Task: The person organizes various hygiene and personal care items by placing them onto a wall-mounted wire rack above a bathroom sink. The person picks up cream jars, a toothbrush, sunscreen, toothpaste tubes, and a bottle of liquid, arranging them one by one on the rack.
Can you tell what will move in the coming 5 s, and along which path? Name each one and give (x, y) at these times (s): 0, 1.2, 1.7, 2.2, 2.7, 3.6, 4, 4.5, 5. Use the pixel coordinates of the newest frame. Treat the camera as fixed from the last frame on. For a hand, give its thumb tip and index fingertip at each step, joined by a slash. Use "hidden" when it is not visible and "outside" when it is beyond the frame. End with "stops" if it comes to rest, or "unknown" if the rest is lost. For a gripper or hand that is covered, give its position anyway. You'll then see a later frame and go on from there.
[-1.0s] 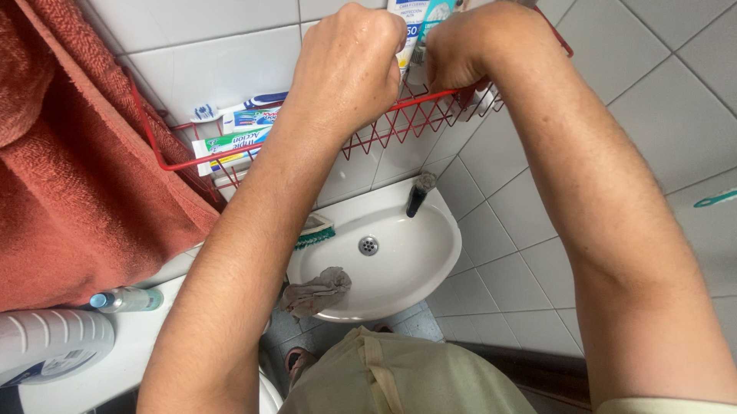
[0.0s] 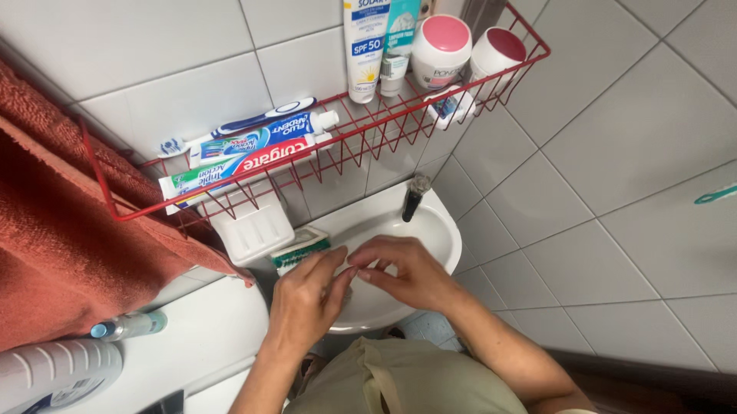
clear bottle with blue cap: (130, 325) (135, 333) (245, 322) (359, 340) (487, 345) (390, 388) (426, 345) (421, 306) (407, 319)
left hand: (349, 272)/(345, 251) (155, 322)/(114, 335) (262, 329)/(234, 308) (379, 362)/(381, 302) (459, 356)/(446, 284) (436, 334)/(412, 254) (425, 331)/(401, 240) (428, 319)/(392, 231) (408, 311)/(397, 227)
right hand: (362, 271)/(353, 263) (291, 329)/(284, 321) (283, 328)/(265, 302) outside/(377, 382) (482, 390)/(460, 276) (445, 254)/(429, 229) (420, 250)/(411, 237) (416, 248)/(421, 230) (410, 254)/(396, 218)

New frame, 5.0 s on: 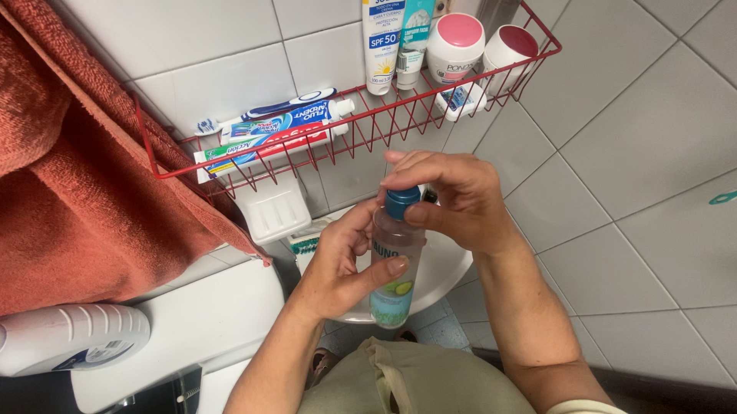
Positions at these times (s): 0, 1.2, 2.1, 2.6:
clear bottle with blue cap: (395, 260) (416, 17) (360, 12) (349, 20)
left hand: (403, 266)/(399, 195) (372, 18)/outside (321, 97)/(327, 85) (351, 65)/(322, 43)
right hand: (404, 211)/(394, 181) outside outside outside

